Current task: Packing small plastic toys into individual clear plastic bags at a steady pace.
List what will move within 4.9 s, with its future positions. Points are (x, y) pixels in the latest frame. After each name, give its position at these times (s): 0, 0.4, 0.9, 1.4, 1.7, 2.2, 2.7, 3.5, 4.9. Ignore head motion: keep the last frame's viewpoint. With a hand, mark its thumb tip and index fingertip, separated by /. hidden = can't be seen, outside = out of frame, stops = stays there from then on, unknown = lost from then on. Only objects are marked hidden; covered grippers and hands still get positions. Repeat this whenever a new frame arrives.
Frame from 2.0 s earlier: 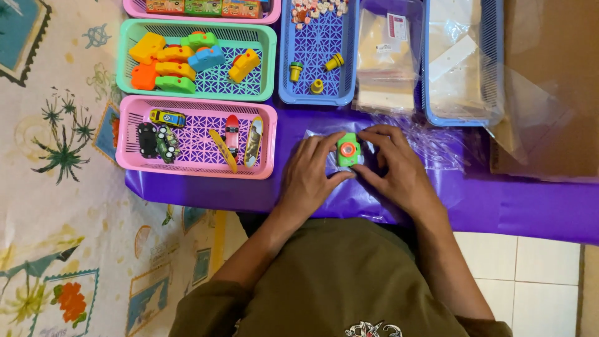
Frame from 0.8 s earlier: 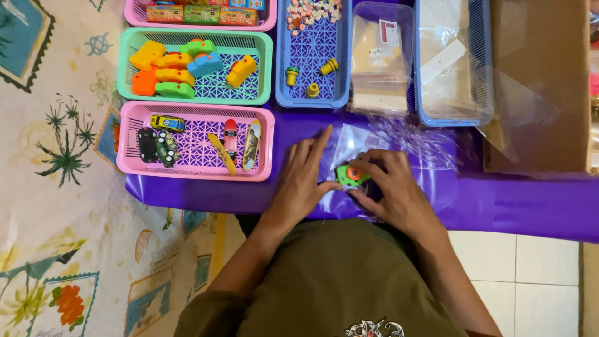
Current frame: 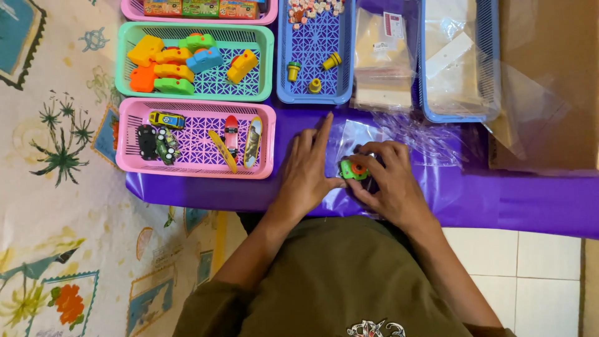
green toy camera with orange lens: (356, 169) (356, 164) (354, 165) (355, 163) (358, 163) (361, 157) (368, 159) (370, 151) (367, 145)
left hand: (342, 187)/(328, 114) (343, 186)/(329, 115) (343, 185)/(329, 116) (343, 187)/(328, 116) (341, 171)/(328, 114) (349, 158)/(349, 155) (356, 157)/(354, 159) (360, 159)/(360, 162) (353, 170)/(349, 127)
right hand: (351, 179)/(349, 158) (347, 176)/(346, 154) (345, 179)/(343, 159) (350, 177)/(354, 151) (354, 173)/(355, 155) (360, 172)/(361, 154) (361, 168)/(365, 149) (366, 165)/(379, 135) (359, 159)/(373, 129)

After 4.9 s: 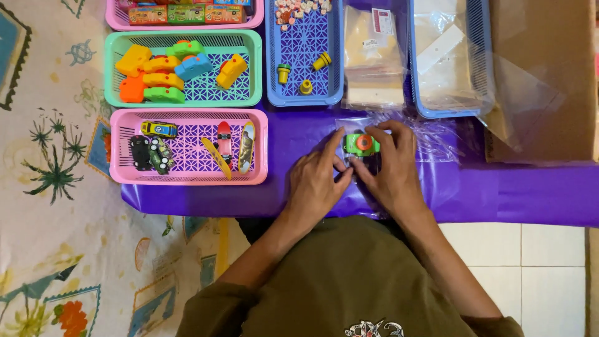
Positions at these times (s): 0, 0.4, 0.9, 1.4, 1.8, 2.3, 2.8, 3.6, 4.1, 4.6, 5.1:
green toy camera with orange lens: (361, 144) (357, 140) (358, 140) (353, 140) (352, 137) (355, 135) (360, 133) (359, 130) (349, 144) (345, 162) (340, 172)
small clear plastic bag: (358, 154) (354, 151) (357, 150) (354, 150) (353, 147) (353, 148) (355, 147) (355, 146) (351, 155) (365, 170) (355, 173)
left hand: (349, 170)/(342, 127) (344, 169)/(337, 126) (359, 156)/(334, 104) (352, 163)/(335, 111) (351, 167)/(334, 113) (352, 168)/(335, 117) (356, 166)/(332, 117) (339, 162)/(333, 119) (356, 187)/(325, 122) (353, 175)/(353, 149) (343, 164)/(347, 149)
right hand: (354, 158)/(366, 129) (373, 152)/(375, 124) (372, 153)/(373, 129) (357, 153)/(373, 119) (354, 151)/(364, 123) (355, 147)/(356, 126) (362, 146)/(364, 121) (370, 143)/(373, 118) (365, 155)/(367, 129) (375, 165)/(376, 148) (367, 160)/(366, 157)

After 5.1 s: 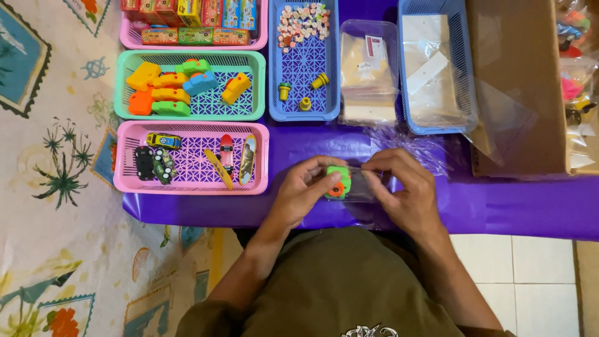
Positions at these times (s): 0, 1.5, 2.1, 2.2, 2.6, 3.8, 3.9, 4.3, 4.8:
green toy camera with orange lens: (338, 183) (350, 183) (345, 187) (345, 193) (345, 195) (341, 193) (342, 193) (344, 195) (341, 190)
left hand: (341, 175)/(344, 162) (342, 165)/(341, 154) (330, 162)/(333, 163) (328, 165)/(330, 165) (324, 169)/(326, 169) (326, 165)/(327, 169) (328, 167)/(330, 168) (329, 167)/(330, 167) (323, 164)/(325, 164)
right hand: (363, 170)/(362, 168) (368, 178)/(374, 174) (377, 173)/(380, 176) (377, 171)/(379, 174) (365, 175)/(369, 174) (362, 181)/(366, 184) (364, 180)/(367, 183) (368, 177)/(369, 180) (365, 183)/(367, 188)

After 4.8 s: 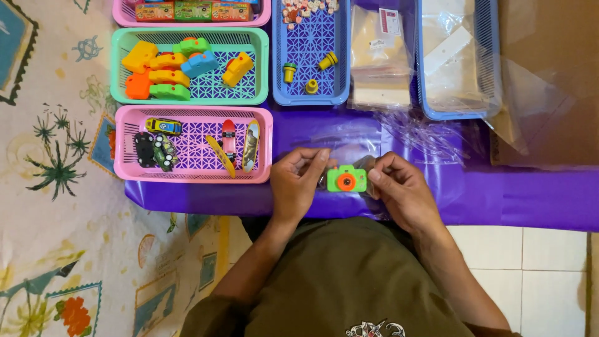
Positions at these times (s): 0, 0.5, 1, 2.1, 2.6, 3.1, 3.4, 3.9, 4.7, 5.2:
green toy camera with orange lens: (346, 180) (344, 176) (358, 188) (357, 197) (355, 193) (355, 192) stops
small clear plastic bag: (348, 168) (344, 164) (358, 174) (357, 182) (354, 180) (355, 178) (355, 177) (357, 174) (352, 174) (350, 174)
left hand: (327, 153)/(330, 152) (322, 151)/(324, 152) (340, 158)/(341, 158) (339, 174)/(335, 172) (336, 170)/(336, 171) (335, 169)/(331, 167) (338, 166)/(329, 165) (342, 172)/(350, 173) (334, 187)/(349, 174) (333, 186)/(348, 174)
right hand: (372, 172)/(375, 177) (367, 180)/(368, 186) (384, 166)/(380, 158) (376, 166)/(380, 171) (380, 170)/(380, 158) (377, 170)/(381, 155) (373, 170)/(382, 152) (376, 169)/(380, 155) (336, 153)/(335, 149) (333, 151)/(334, 148)

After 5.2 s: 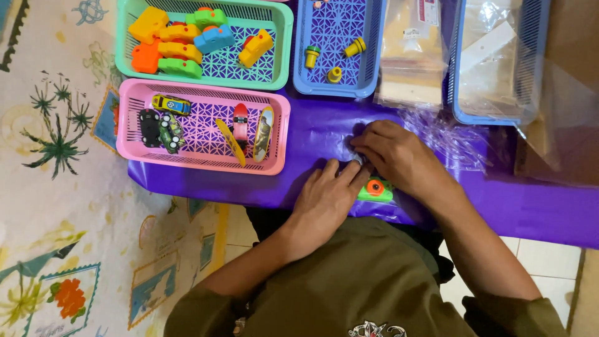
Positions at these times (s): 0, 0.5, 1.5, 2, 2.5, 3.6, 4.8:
thin clear adhesive backing strip: hidden hidden (467, 146) (446, 134) (454, 126) (470, 137) (483, 153)
left hand: (350, 186)/(368, 174) (349, 190)/(364, 180) (330, 197)/(370, 164) (335, 190)/(372, 163) stops
right hand: (355, 148)/(356, 146) (349, 152)/(360, 154) (494, 120)/(496, 123) (449, 117)/(450, 116) (477, 117)/(467, 101) (499, 139)/(500, 125) (515, 151)/(507, 136)

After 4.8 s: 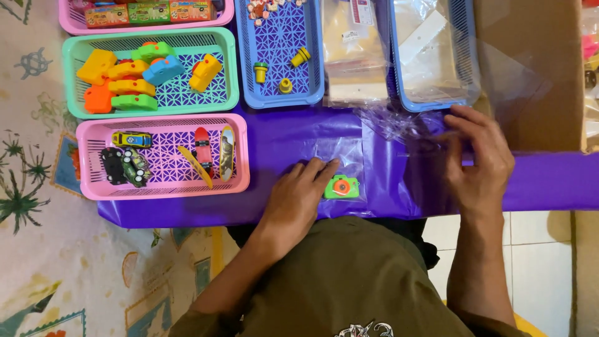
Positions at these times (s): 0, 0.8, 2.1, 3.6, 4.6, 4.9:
small clear plastic bag: (341, 169) (341, 169) (340, 178) (340, 177) (341, 181) (335, 183)
left hand: (304, 195)/(335, 161) (305, 195)/(335, 162) (325, 171)/(329, 155) (322, 169)/(320, 165) (321, 167)/(321, 167) (312, 167)/(314, 168)
right hand: (459, 131)/(448, 119) (444, 123)/(454, 113) (348, 169)/(346, 162) (354, 158)/(352, 149) (391, 159)/(387, 142) (354, 164)/(352, 161)

